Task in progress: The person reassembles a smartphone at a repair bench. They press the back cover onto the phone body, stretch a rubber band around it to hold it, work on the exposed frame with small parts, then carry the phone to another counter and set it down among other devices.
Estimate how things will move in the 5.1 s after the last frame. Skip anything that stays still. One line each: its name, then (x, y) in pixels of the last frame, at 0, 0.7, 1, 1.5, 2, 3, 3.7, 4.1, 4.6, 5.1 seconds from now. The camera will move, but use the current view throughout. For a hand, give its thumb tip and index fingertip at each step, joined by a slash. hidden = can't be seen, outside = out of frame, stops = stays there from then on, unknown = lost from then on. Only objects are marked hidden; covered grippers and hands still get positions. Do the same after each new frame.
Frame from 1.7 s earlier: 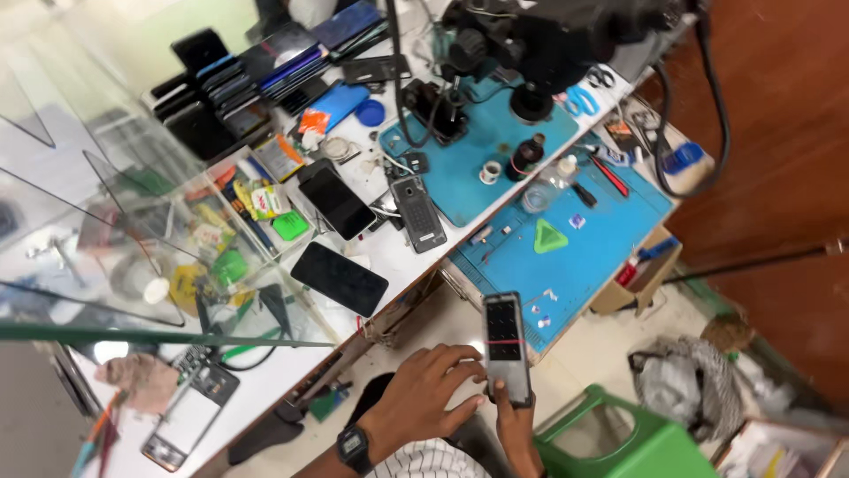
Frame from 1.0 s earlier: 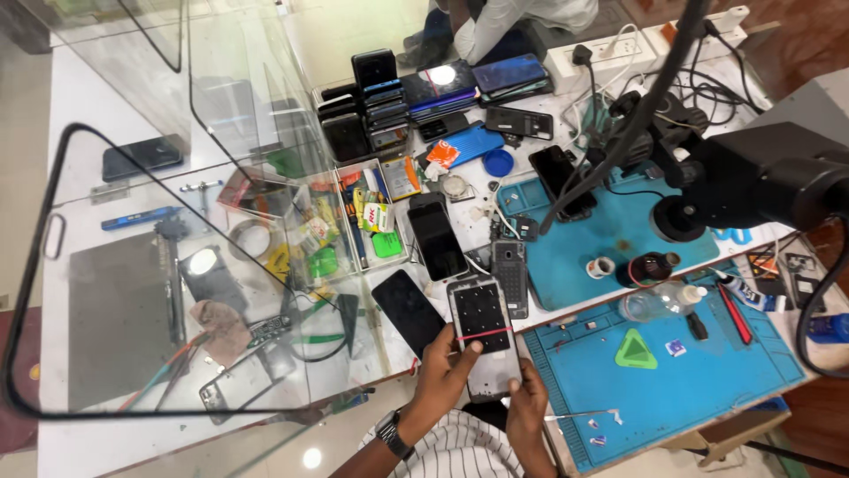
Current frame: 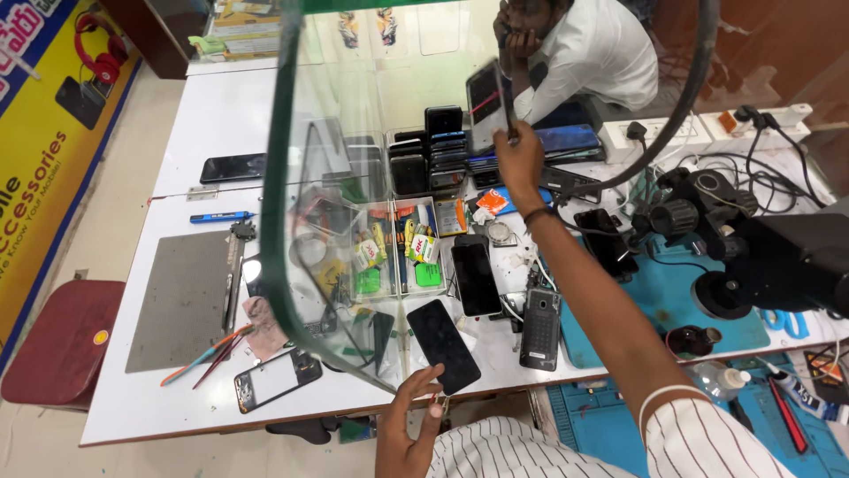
smartphone with red rubber band: (488, 106) (449, 113) (447, 115) (446, 125) (446, 126) (445, 127) (444, 126) (443, 124) hidden hidden
left hand: (436, 397)/(428, 368) (437, 383)/(435, 361) (437, 384)/(433, 361) (441, 386)/(436, 366) (446, 398)/(437, 371) (428, 404)/(418, 377) (430, 407)/(426, 385) (427, 401)/(422, 375) (424, 399)/(411, 371) (499, 441)/(513, 395)
right hand: (494, 121)/(500, 125) (448, 77)/(436, 72) (443, 88)/(436, 87) (448, 113)/(440, 112) (420, 167)/(430, 105) (448, 181)/(435, 130) (452, 177)/(443, 130) (436, 185)/(418, 107) (416, 187)/(443, 149) (491, 382)/(456, 352)

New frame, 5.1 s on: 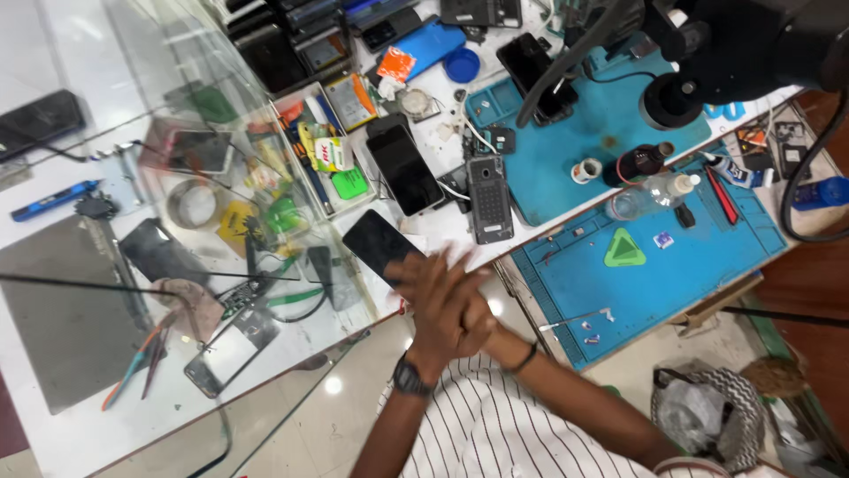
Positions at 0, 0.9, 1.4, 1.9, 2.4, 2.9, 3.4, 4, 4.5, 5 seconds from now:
gray phone back cover: (490, 198) (490, 198) (490, 198) (490, 198) (490, 198) (490, 186) (527, 182) (535, 168) stops
left hand: (482, 326)/(483, 276) (483, 333)/(515, 302) (476, 311)/(500, 295) (427, 302)/(449, 291) (425, 297)/(447, 288) (421, 309)/(443, 298) (424, 309)/(444, 300) (421, 310)/(444, 302) (418, 308)/(441, 298) (400, 308)/(420, 295)
right hand: (458, 271)/(415, 253) (516, 285)/(514, 248) (497, 296)/(489, 275) (506, 250)/(520, 223) (488, 253)/(513, 229) (496, 230)/(515, 222) (541, 218)/(541, 220) (515, 207)/(518, 183) (479, 190)/(462, 170) (466, 177)/(445, 161)

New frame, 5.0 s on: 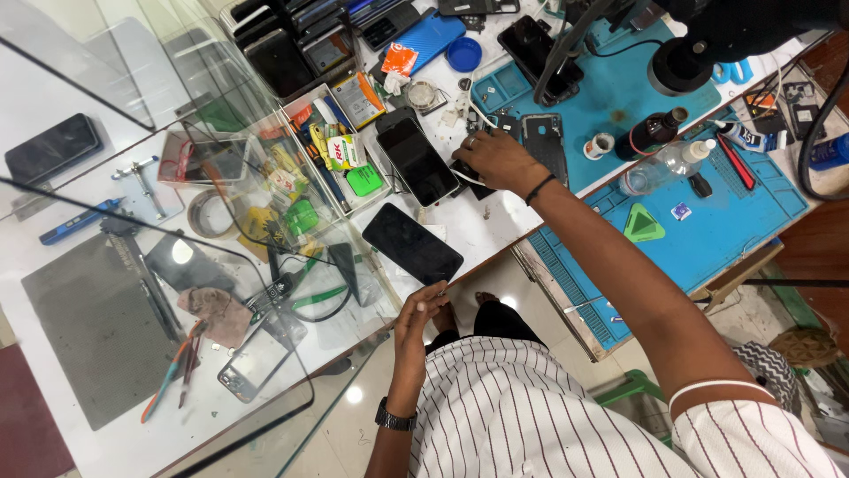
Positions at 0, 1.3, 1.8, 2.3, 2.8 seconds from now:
matte black phone body: (471, 165) (488, 173) (494, 266) (477, 265) (475, 266)
left hand: (422, 301)/(440, 288) (430, 293)/(448, 278) (474, 286)/(465, 267) (464, 292)/(460, 284) (464, 297)/(460, 278)
right hand: (475, 168)/(453, 154) (513, 168)/(483, 178) (520, 279)/(516, 254) (500, 250)/(509, 220) (521, 185)/(513, 189)

